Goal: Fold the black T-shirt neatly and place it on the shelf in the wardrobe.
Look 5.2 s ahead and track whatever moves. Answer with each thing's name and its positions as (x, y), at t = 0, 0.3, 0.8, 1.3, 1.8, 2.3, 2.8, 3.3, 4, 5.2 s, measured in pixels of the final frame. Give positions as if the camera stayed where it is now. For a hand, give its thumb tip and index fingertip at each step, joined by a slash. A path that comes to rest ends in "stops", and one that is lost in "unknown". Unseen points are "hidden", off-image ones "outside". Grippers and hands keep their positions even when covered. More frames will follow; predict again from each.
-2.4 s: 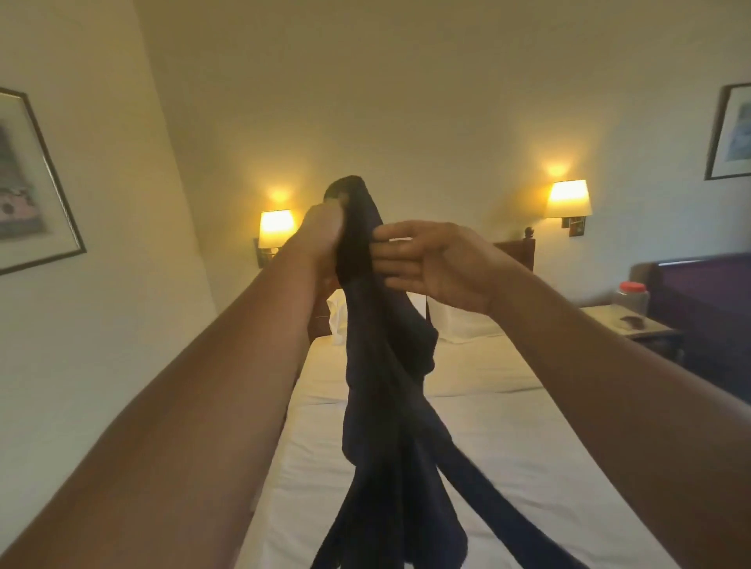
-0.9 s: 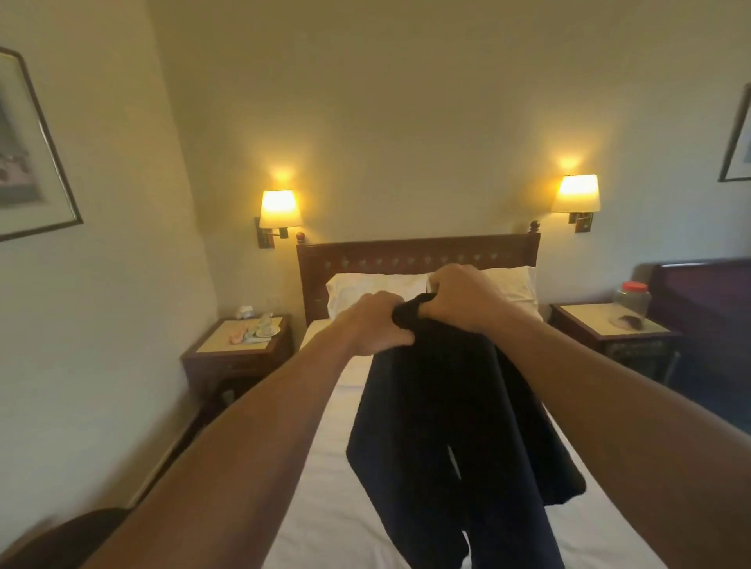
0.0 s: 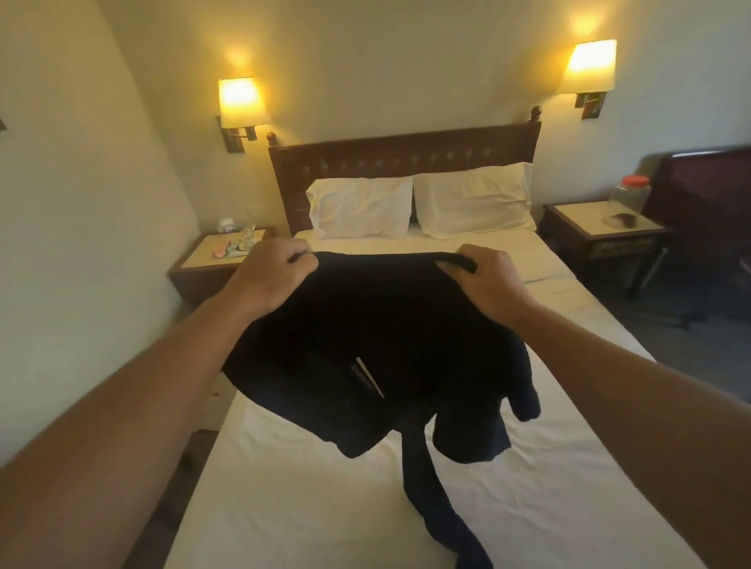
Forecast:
black long-sleeved T-shirt: (387, 340) (400, 364) (408, 403) (383, 268) (364, 161) (393, 418) (402, 463) (415, 469) (429, 477) (426, 459)
left hand: (316, 255)/(314, 270) (338, 284)/(333, 292) (325, 350)/(309, 352) (294, 168)/(288, 173) (254, 70)/(252, 75) (287, 502)/(310, 470) outside/(399, 551) outside (462, 414)/(460, 401) (487, 537)/(469, 509)
right hand: (441, 263)/(449, 273) (493, 330)/(491, 319) (515, 349)/(517, 355) (475, 204)/(481, 211) (467, 118)/(471, 130) (484, 473)/(490, 461) (528, 536)/(532, 538) (556, 549)/outside (500, 414)/(504, 418) (540, 532)/(546, 539)

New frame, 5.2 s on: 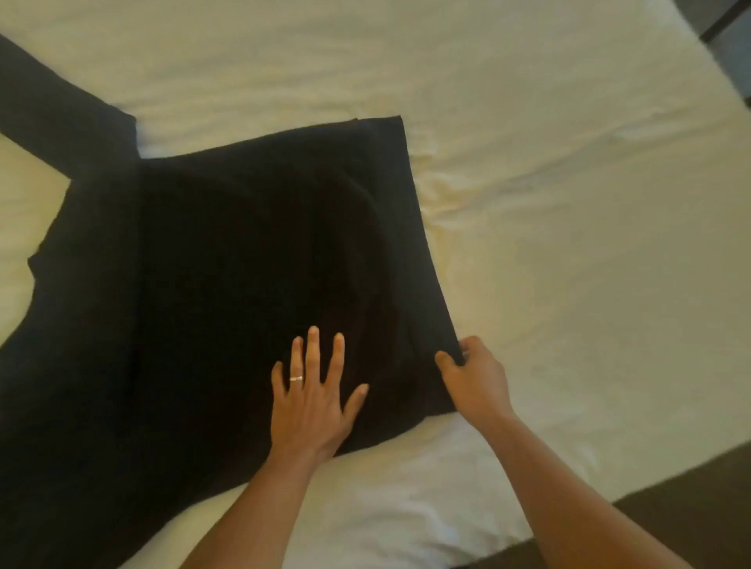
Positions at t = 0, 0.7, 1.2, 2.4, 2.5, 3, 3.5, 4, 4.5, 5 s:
black long-sleeved T-shirt: (223, 317) (152, 374) (110, 399) outside outside outside (84, 545) (86, 477) (102, 392) (152, 361)
left hand: (362, 387)/(334, 344) (45, 506)/(34, 478) outside/(12, 553) outside outside outside outside outside outside (31, 383)/(43, 378)
right hand: (442, 349)/(450, 350) (277, 464)/(287, 433) (161, 524)/(180, 464) outside outside outside outside outside (30, 439)/(43, 444) (44, 278)/(31, 244)

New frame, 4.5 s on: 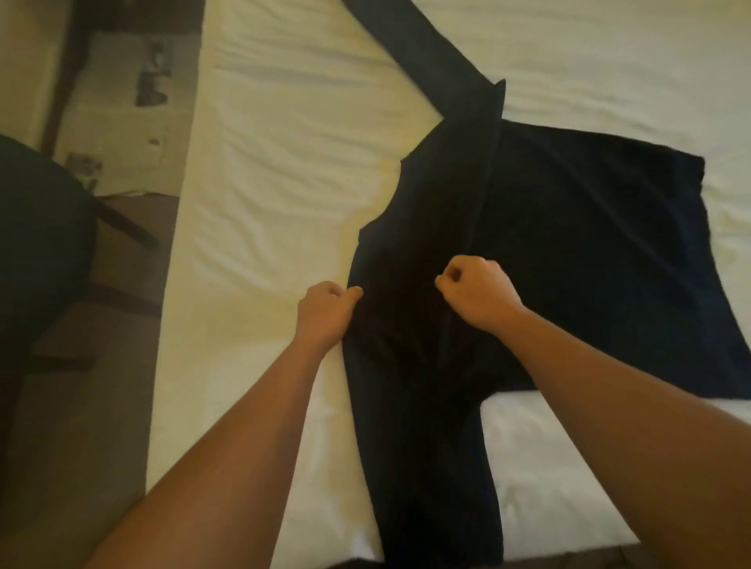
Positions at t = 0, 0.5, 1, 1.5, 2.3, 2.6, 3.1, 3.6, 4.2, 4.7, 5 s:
black long-sleeved T-shirt: (522, 258) (495, 262) (447, 232) (453, 232) (505, 274) (516, 278) (529, 263) (535, 244) (551, 247) (550, 213) (534, 207)
left hand: (358, 285)/(349, 304) (377, 248)/(357, 252) (310, 264)/(304, 285) (327, 263)/(312, 297) (355, 384)/(350, 423) (361, 447)/(360, 472) (461, 400)/(446, 375) (473, 397)/(470, 364) (483, 371)/(494, 367) (493, 249)/(487, 267) (493, 228)/(487, 238)
right hand: (439, 277)/(442, 285) (410, 174)/(404, 148) (321, 162)/(321, 159) (330, 192)/(325, 156) (463, 449)/(477, 440) (474, 479)/(475, 488) (610, 433)/(606, 415) (701, 403)/(688, 372) (715, 366)/(690, 352) (686, 267)/(688, 277) (675, 249)/(674, 254)

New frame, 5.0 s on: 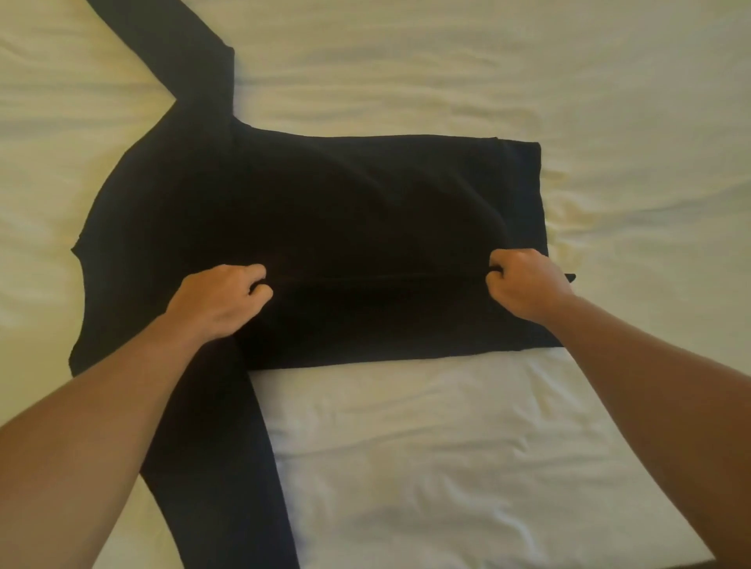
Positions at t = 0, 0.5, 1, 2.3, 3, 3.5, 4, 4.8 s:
black long-sleeved T-shirt: (311, 252) (311, 245) (308, 246) (239, 276) (249, 258) (244, 247) (200, 258) (243, 253)
left hand: (268, 285)/(260, 298) (275, 261)/(267, 262) (316, 295)/(307, 258) (178, 335)/(190, 333) (131, 324)/(117, 291) (120, 310)/(124, 290) (96, 337)/(108, 332) (128, 308)/(108, 283)
right hand: (494, 270)/(493, 276) (493, 250)/(495, 248) (456, 278)/(464, 251) (299, 346)/(303, 306) (191, 295)/(215, 295) (105, 16)/(128, 34) (136, 273)/(118, 248) (170, 202)/(165, 193)

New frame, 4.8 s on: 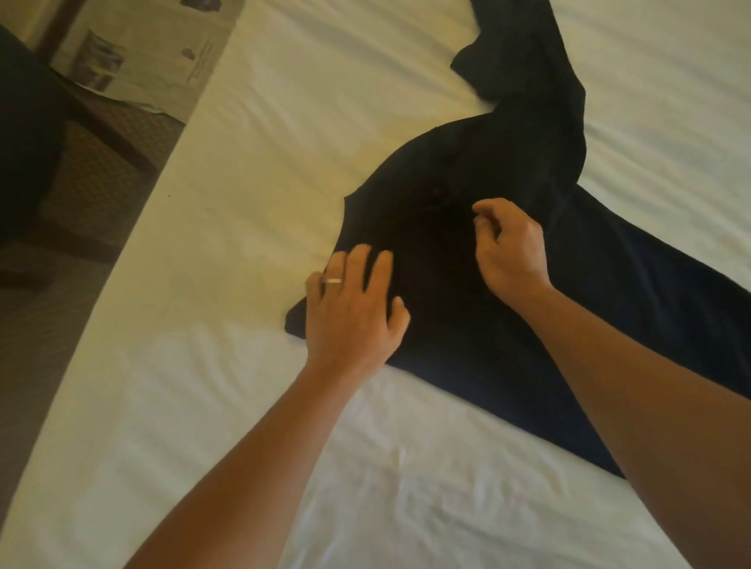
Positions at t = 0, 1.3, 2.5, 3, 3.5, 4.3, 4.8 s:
black long-sleeved T-shirt: (540, 311) (541, 306) (546, 306) (536, 308) (542, 311) (553, 316) (555, 316)
left hand: (388, 298)/(374, 258) (390, 299)/(368, 249) (379, 307)/(362, 251) (444, 318)/(440, 261) (447, 321)/(434, 269) (467, 328)/(496, 291) (474, 314)/(503, 284)
right hand: (485, 215)/(476, 199) (458, 255)/(485, 216) (513, 279)/(523, 284) (497, 188)/(506, 193) (605, 167)/(593, 174) (681, 309)/(665, 310) outside/(744, 425)

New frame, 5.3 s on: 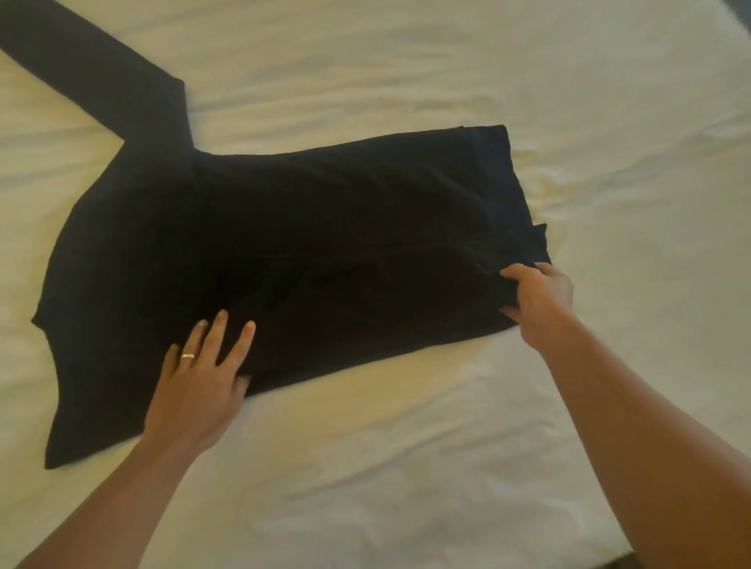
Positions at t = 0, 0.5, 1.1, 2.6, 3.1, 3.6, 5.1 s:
black long-sleeved T-shirt: (287, 270) (285, 267) (293, 266) (293, 266) (292, 263) (323, 388) (341, 409)
left hand: (237, 381)/(242, 326) (270, 367)/(268, 323) (277, 376)/(251, 327) (197, 368)/(162, 321) (185, 409)/(214, 342) (192, 565)/(242, 490) (270, 302)/(268, 286)
right hand: (499, 266)/(513, 260) (526, 267)/(532, 268) (435, 300)/(452, 258) (312, 360)/(305, 306) (476, 326)/(444, 281) (556, 461)/(511, 408) (516, 247)/(510, 229)

